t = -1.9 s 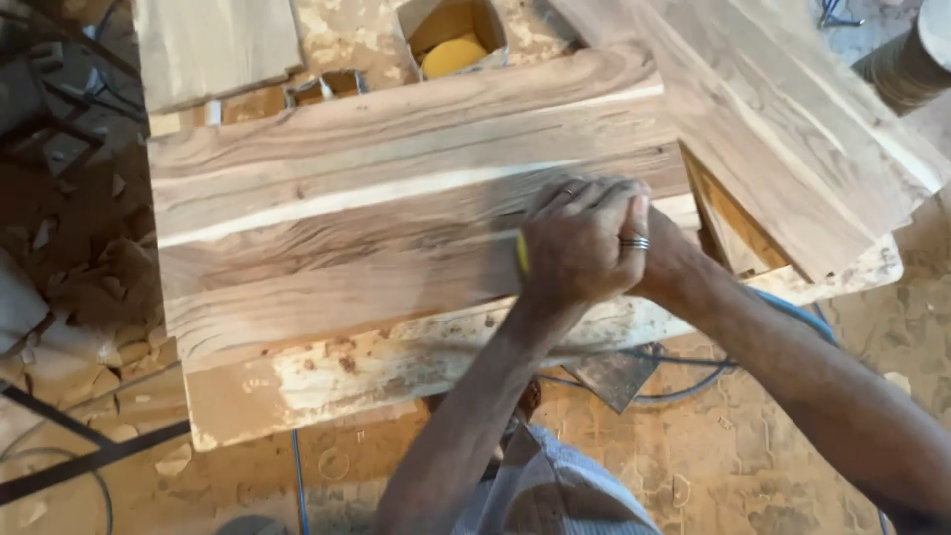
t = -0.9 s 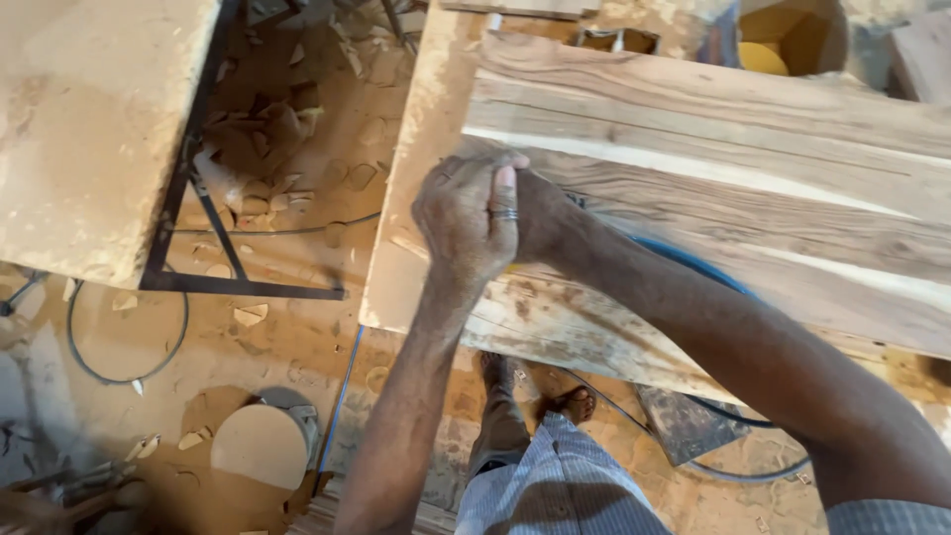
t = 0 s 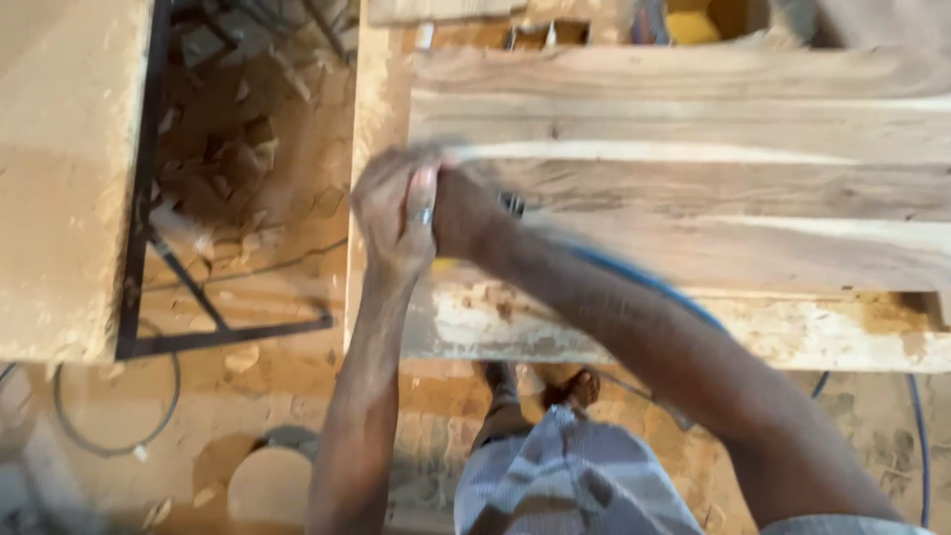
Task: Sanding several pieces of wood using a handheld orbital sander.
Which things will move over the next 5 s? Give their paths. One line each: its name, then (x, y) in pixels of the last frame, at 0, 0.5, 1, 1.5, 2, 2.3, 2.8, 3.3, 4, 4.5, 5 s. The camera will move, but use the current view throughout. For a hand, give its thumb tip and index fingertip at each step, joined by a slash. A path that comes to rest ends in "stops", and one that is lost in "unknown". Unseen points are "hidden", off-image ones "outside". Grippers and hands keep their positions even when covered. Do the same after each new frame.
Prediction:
black orbital sander with yellow pad: (443, 220) (440, 215) (450, 223) (617, 275) (854, 273) (918, 234) (464, 225) (655, 132) (851, 276) (772, 482) outside
wooden panel with dark grain and pale streaks: (698, 171) (698, 171) (698, 171) (698, 171) (698, 171) (698, 171) (698, 171) (711, 187) (630, 202) (807, 286) (735, 480)
left hand: (423, 170)/(446, 160) (426, 169)/(451, 156) (436, 201)/(460, 184) (650, 258)/(665, 250) outside (839, 318)/(821, 247) (376, 242)/(345, 219) (570, 99)/(553, 67) (673, 112)/(645, 85) (846, 205)/(753, 145) (748, 440)/(699, 406)
right hand: (428, 240)/(417, 212) (407, 211)/(390, 177) (414, 225)/(408, 209) (562, 285)/(560, 265) (803, 279)/(829, 251) (899, 199)/(922, 199) (443, 205)/(451, 182) (616, 122)/(651, 92) (820, 256)/(876, 234) (734, 492)/(819, 451) outside

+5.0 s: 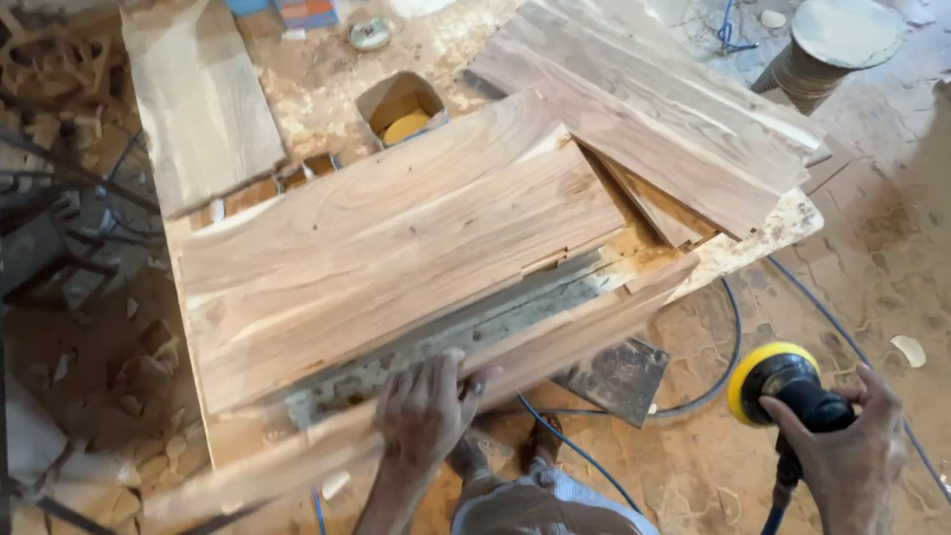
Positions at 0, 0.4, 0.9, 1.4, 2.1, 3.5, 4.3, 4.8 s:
black orbital sander with yellow pad: (791, 395) (761, 308) (607, 193) (601, 195) (619, 199) (422, 314) (442, 300) (420, 301)
wooden panel with dark grain and pale streaks: (453, 394) (420, 346) (392, 339) (389, 341) (388, 332) (398, 333) (385, 347) (382, 346)
left hand: (490, 363)/(446, 355) (472, 322)/(435, 319) (456, 306)/(429, 292) (450, 306)/(427, 297) (455, 294)/(424, 314) (326, 392)/(292, 390) (319, 397)/(287, 399) (326, 394)/(292, 398)
right hand: (767, 408)/(874, 375) (749, 320)/(821, 274) (593, 190)/(605, 172) (583, 183)/(600, 172) (595, 217)/(607, 197) (411, 356)/(418, 304) (424, 338)/(434, 289) (404, 333)/(418, 285)

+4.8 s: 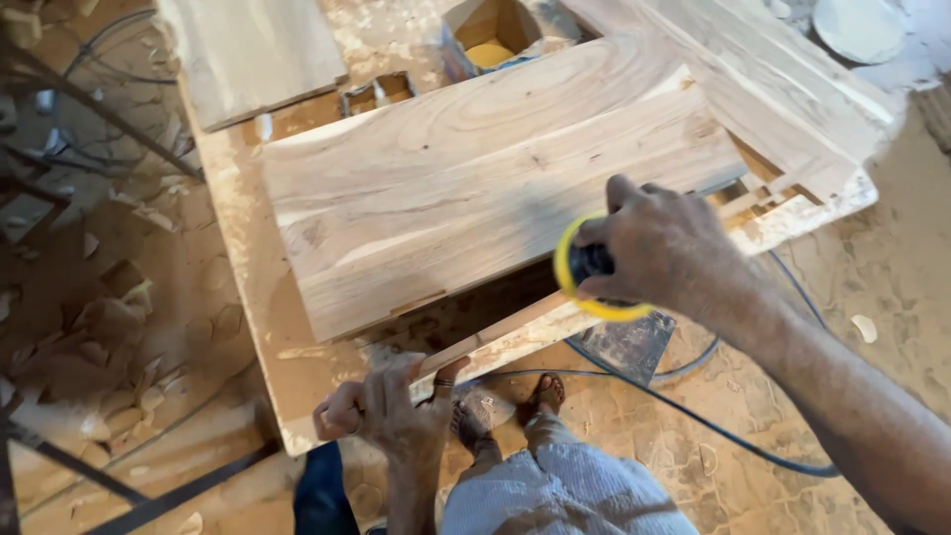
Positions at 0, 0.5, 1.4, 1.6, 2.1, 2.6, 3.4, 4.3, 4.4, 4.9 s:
black orbital sander with yellow pad: (606, 265) (514, 300) (714, 240) (723, 228) (566, 322) (691, 256) (377, 328) (386, 328) (353, 312) (511, 360)
wooden panel with dark grain and pale streaks: (542, 312) (551, 305) (578, 300) (550, 309) (572, 327) (545, 305) (598, 283) (577, 284) (557, 280) (626, 275)
left hand: (454, 362)/(419, 364) (458, 364)/(420, 364) (469, 349)/(423, 361) (468, 347)/(419, 356) (471, 362)/(417, 364) (426, 341)/(397, 329) (410, 315)/(376, 300) (416, 325)/(369, 302) (412, 320)/(358, 301) (405, 334)/(369, 308)
right hand: (589, 300)/(596, 246) (505, 358)/(509, 296) (685, 269)/(697, 213) (689, 247)/(702, 193) (559, 363)/(540, 317) (644, 288)/(655, 233) (374, 376)/(359, 312) (379, 386)/(358, 338) (363, 380)/(331, 339) (496, 406)/(497, 352)

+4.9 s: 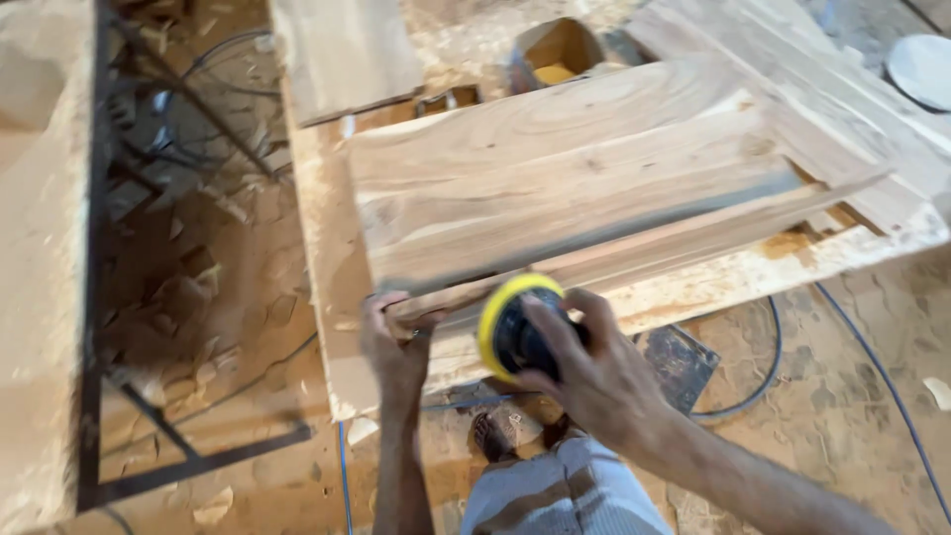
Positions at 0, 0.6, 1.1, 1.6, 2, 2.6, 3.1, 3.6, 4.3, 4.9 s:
black orbital sander with yellow pad: (532, 330) (791, 419) (781, 377) (757, 340) (782, 347) (833, 337) (854, 334) (773, 354) (816, 357) (772, 357)
wooden panel with dark grain and pale streaks: (639, 260) (593, 279) (633, 322) (723, 308) (735, 317) (742, 315) (735, 308) (738, 319) (709, 341) (733, 316)
left hand: (441, 311)/(412, 290) (677, 249)/(640, 216) (626, 331)/(625, 301) (744, 326)/(748, 308) (760, 338)/(758, 311) (767, 337)/(767, 313) (766, 337)/(767, 313) (775, 341)/(766, 319) (775, 389)/(767, 360) (782, 325)/(773, 302)
right hand: (520, 373)/(518, 319) (811, 414)/(849, 412) (804, 372)/(805, 364) (776, 334)/(759, 325) (797, 338)/(783, 325) (852, 340)/(827, 318) (874, 338)/(853, 311) (787, 348)/(774, 334) (829, 340)/(791, 323) (770, 366)/(799, 358)

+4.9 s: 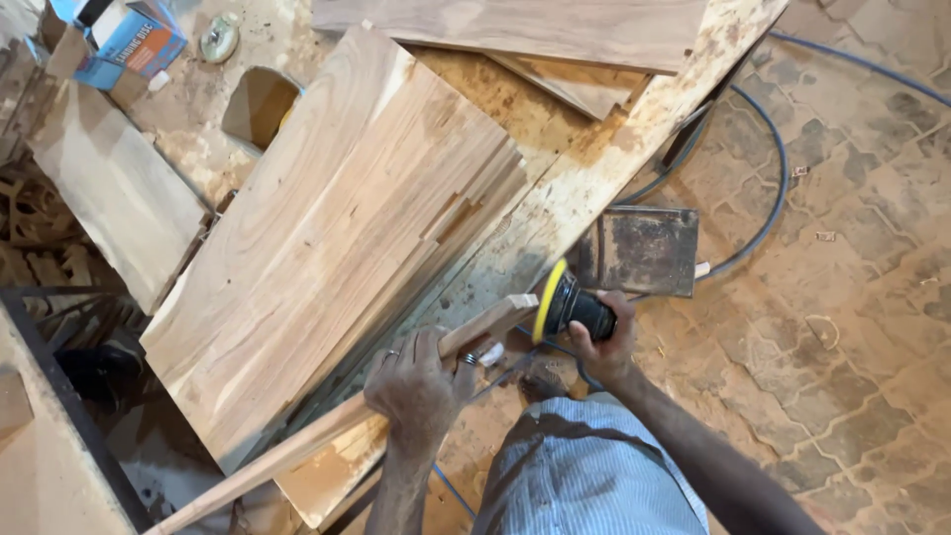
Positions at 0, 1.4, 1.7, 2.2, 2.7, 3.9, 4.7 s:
black orbital sander with yellow pad: (571, 306) (664, 251) (668, 256) (729, 271) (585, 242) (310, 301) (263, 338)
wooden panel with dark grain and pale streaks: (357, 413) outside (23, 322) (15, 375) (294, 411) (260, 428) (254, 417)
left hand: (472, 342)/(443, 332) outside outside (186, 216)/(91, 282) (183, 478)/(218, 472) (167, 471)/(222, 463) (180, 457)/(236, 444)
right hand: (571, 318)/(602, 289) (663, 262)/(744, 223) (667, 270)/(748, 242) (734, 277)/(823, 259) (581, 258)/(654, 182) (288, 316)/(297, 258) (242, 347)/(248, 297)

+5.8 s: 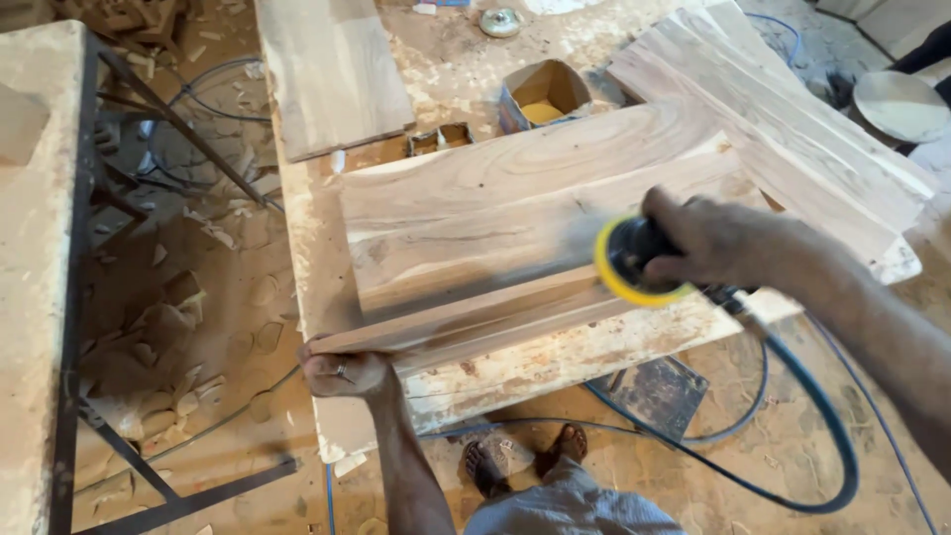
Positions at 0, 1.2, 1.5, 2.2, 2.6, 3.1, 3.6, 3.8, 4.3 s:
black orbital sander with yellow pad: (646, 257) (351, 325) (383, 316) (407, 327) (658, 299) (636, 262) (386, 284) (441, 293) (758, 251)
wooden panel with dark grain and pale streaks: (528, 309) (552, 297) (546, 299) (569, 311) (523, 349) (550, 305) (625, 268) (581, 275) (542, 321)
left hand: (309, 364)/(338, 349) (316, 345)/(336, 323) (322, 342)/(339, 320) (338, 361)/(354, 357) (339, 386)/(315, 383) (266, 411)/(251, 414) (252, 373)/(252, 389) (276, 350)/(280, 368) (315, 358)/(303, 365)
right hand: (640, 276)/(660, 232) (355, 344)/(328, 284) (376, 341)/(363, 286) (404, 319)/(385, 270) (661, 308)/(638, 264) (645, 289)/(637, 242) (380, 331)/(365, 296) (424, 336)/(412, 302) (750, 273)/(786, 237)

